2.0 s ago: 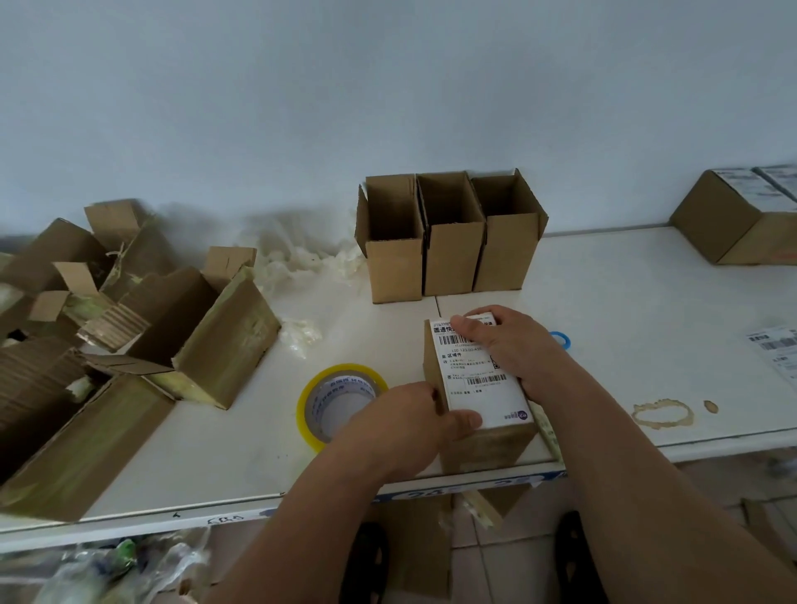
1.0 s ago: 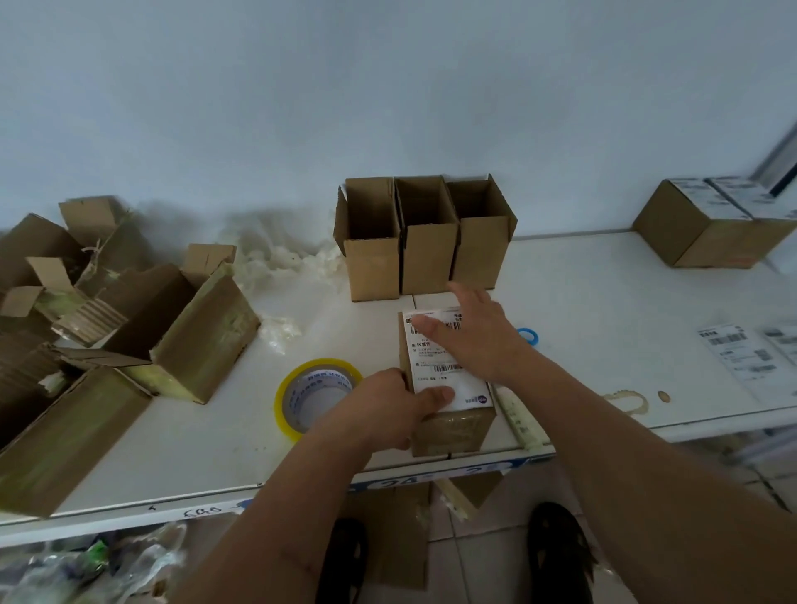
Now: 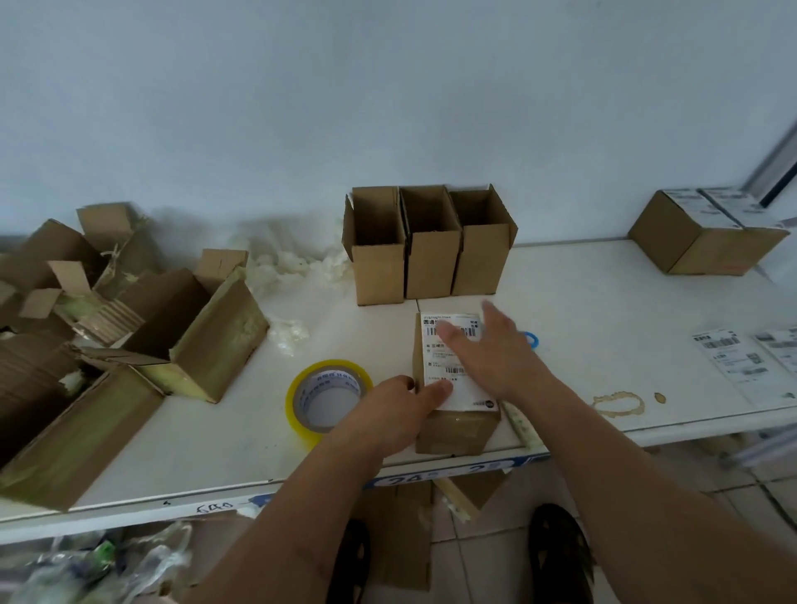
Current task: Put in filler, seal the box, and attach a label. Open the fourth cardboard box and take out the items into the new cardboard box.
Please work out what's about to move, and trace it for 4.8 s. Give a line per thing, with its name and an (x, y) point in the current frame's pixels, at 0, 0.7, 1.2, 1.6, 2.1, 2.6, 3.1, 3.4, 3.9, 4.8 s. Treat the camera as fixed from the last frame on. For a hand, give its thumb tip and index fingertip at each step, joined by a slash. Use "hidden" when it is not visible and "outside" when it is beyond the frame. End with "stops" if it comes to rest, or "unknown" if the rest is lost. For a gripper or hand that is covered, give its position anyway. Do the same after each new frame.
sealed cardboard box with shipping label: (457, 381) (460, 387) (466, 379) (510, 354) (627, 267) (651, 241) (647, 234) stops
left hand: (448, 375)/(431, 387) (464, 393)/(446, 398) (465, 392)/(456, 393) (501, 429)/(483, 362) (598, 312)/(586, 290) (637, 269)/(620, 260) (641, 257)/(621, 253) (630, 261)/(610, 253) (506, 286)/(488, 280) outside
right hand: (437, 322)/(475, 305) (461, 336)/(474, 335) (476, 390)/(475, 377) (535, 354)/(530, 364) (663, 260)/(641, 281) (678, 230)/(669, 251) (681, 220)/(676, 240) (688, 227)/(672, 257) (536, 288)/(535, 292) outside

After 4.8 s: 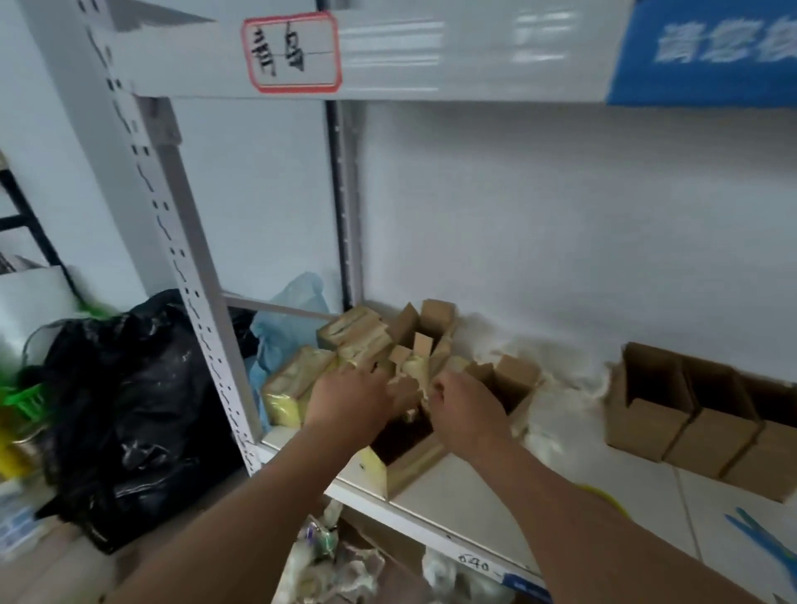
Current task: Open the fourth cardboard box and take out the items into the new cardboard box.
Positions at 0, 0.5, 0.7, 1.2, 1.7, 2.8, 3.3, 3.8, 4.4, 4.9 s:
worn cardboard box with yellowish tape: (296, 384) (301, 373) (304, 375) (315, 355) (534, 381) (769, 574) (757, 574) (738, 571) stops
left hand: (384, 386)/(385, 374) (297, 383)/(272, 368) (293, 385)/(275, 375) (309, 364)/(302, 348) (523, 386)/(509, 359) outside/(704, 545) outside/(687, 503) (678, 574)/(702, 510) (677, 580)/(693, 509) (678, 580)/(695, 510)
right hand: (428, 382)/(431, 391) (320, 359)/(317, 375) (313, 368)/(308, 380) (332, 332)/(326, 358) (549, 366)/(538, 383) outside outside outside outside outside

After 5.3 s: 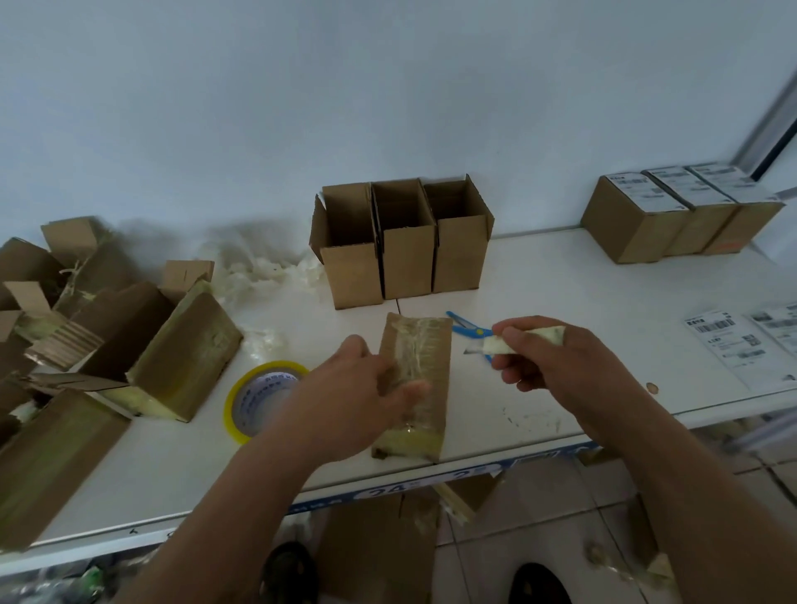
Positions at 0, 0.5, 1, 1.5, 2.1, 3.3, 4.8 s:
worn cardboard box with yellowish tape: (412, 386) (430, 383) (410, 378) (409, 378) (408, 380) (392, 390) (389, 388)
cream utility knife: (514, 341) (532, 338) (522, 339) (509, 337) (511, 354) (350, 340) (420, 346)
left hand: (427, 377)/(400, 372) (439, 425)/(416, 380) (434, 388)/(409, 338) (432, 391)/(408, 336) (430, 388)/(407, 330) (358, 402)/(334, 311) (378, 372)/(369, 332)
right hand: (509, 326)/(488, 330) (521, 321)/(506, 329) (510, 332)/(501, 329) (499, 329)/(489, 325) (499, 348)/(493, 347) (367, 339)/(359, 347) (425, 342)/(423, 356)

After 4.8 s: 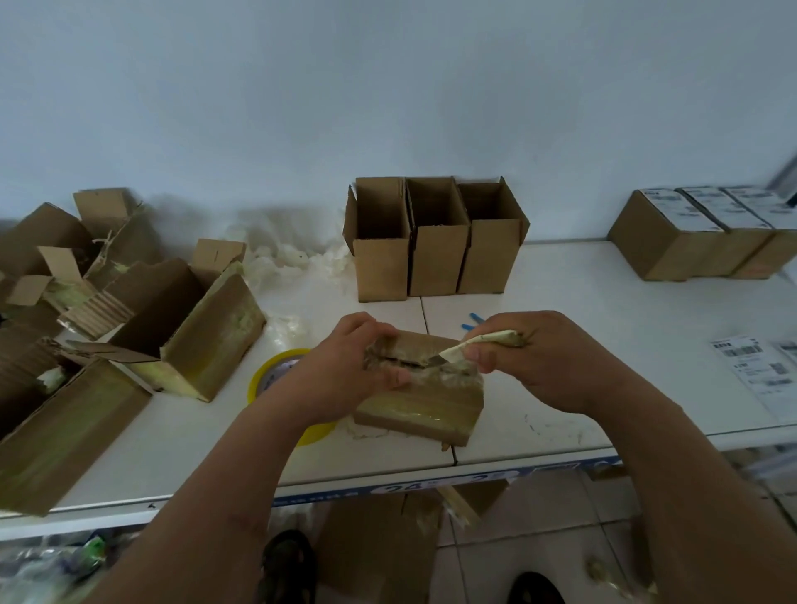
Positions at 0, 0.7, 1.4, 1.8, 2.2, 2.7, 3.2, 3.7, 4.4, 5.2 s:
worn cardboard box with yellowish tape: (417, 386) (421, 386) (426, 385) (429, 388) (426, 389) (426, 392) (435, 390) (436, 389) (409, 387) (322, 341)
cream utility knife: (474, 346) (551, 339) (519, 378) (530, 394) (541, 409) stops
left hand: (409, 368)/(399, 328) (409, 373)/(396, 324) (426, 365)/(377, 350) (437, 360)/(381, 360) (418, 342)/(379, 371) (382, 351)/(390, 351) (406, 353)/(405, 378) (414, 347)/(414, 360) (404, 436)/(390, 353) (320, 374)/(297, 302)
right hand: (464, 342)/(464, 357) (551, 333)/(537, 339) (534, 381)/(529, 389) (469, 343)/(492, 325) (457, 343)/(484, 319) (427, 358)/(476, 317) (476, 347)/(460, 353) (479, 346)/(476, 321) (443, 338)/(454, 312) (351, 297)/(356, 270)

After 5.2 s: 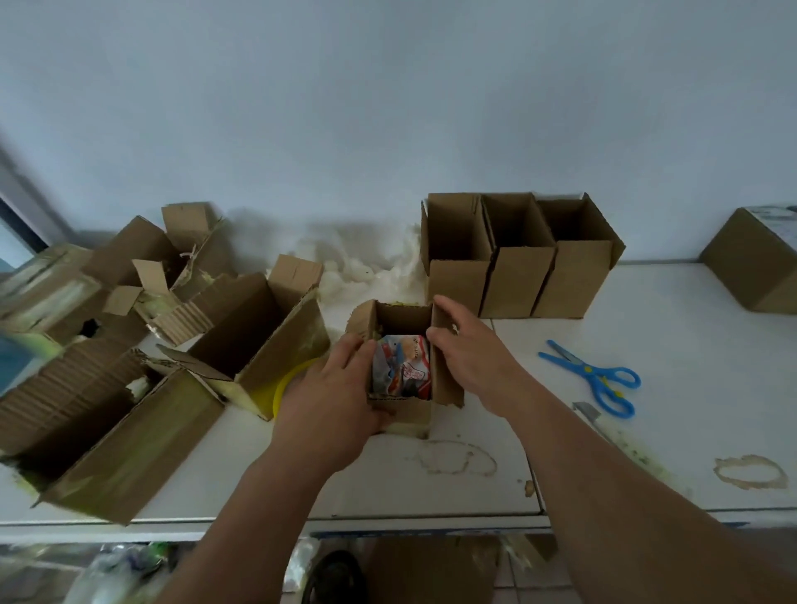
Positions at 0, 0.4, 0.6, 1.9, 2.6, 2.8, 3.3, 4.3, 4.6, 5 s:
worn cardboard box with yellowish tape: (398, 367) (403, 363) (403, 363) (419, 375) (423, 391) (429, 396) (429, 394) (410, 387) (387, 385) (387, 385)
new open cardboard box: (456, 254) (456, 254) (454, 245) (602, 434) (573, 489) (573, 489) (573, 489) (573, 489) (573, 489) (678, 435)
colorful snack packet: (402, 366) (402, 366) (402, 366) (402, 366) (402, 366) (419, 393) (420, 393) (474, 315) (597, 353) (629, 387)
left hand: (398, 404)/(375, 325) (412, 409)/(386, 310) (424, 396)/(393, 311) (446, 435)/(411, 350) (391, 363)/(382, 339) (385, 372)/(383, 359) (387, 377)/(372, 352) (366, 369)/(339, 338) (500, 333)/(493, 312) (539, 364)/(543, 367)
right hand: (431, 322)/(434, 293) (460, 267)/(474, 242) (467, 249)/(467, 249) (591, 443)/(582, 424) (419, 329)/(426, 327) (414, 363)/(434, 358) (420, 373)/(441, 362) (498, 261)/(499, 268) (623, 306)/(626, 323) (645, 333)/(636, 343)

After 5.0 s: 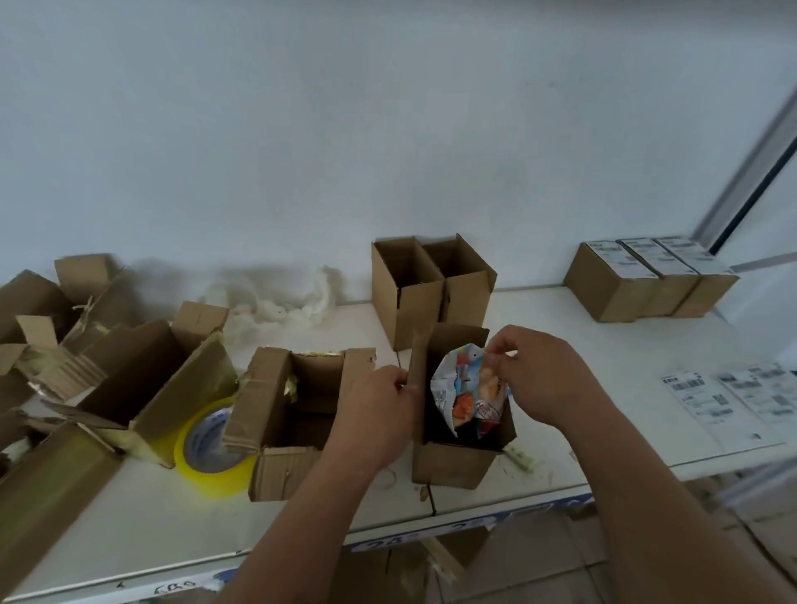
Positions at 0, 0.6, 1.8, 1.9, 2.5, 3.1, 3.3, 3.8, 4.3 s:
worn cardboard box with yellowish tape: (299, 417) (299, 417) (305, 418) (303, 413) outside outside outside outside outside
new open cardboard box: (458, 413) (460, 413) (437, 419) stops
colorful snack packet: (470, 389) (458, 418) (451, 423) (451, 423) (451, 423) hidden hidden hidden hidden
left hand: (411, 378)/(418, 381) (404, 388)/(410, 389) (234, 411)/(219, 399) (217, 402)/(213, 389) outside outside outside outside (107, 373)/(110, 367)
right hand: (489, 344)/(484, 353) (451, 380)/(445, 384) (333, 398)/(334, 412) (334, 388)/(327, 400) (50, 342)/(46, 378) outside outside outside (197, 349)/(204, 361)

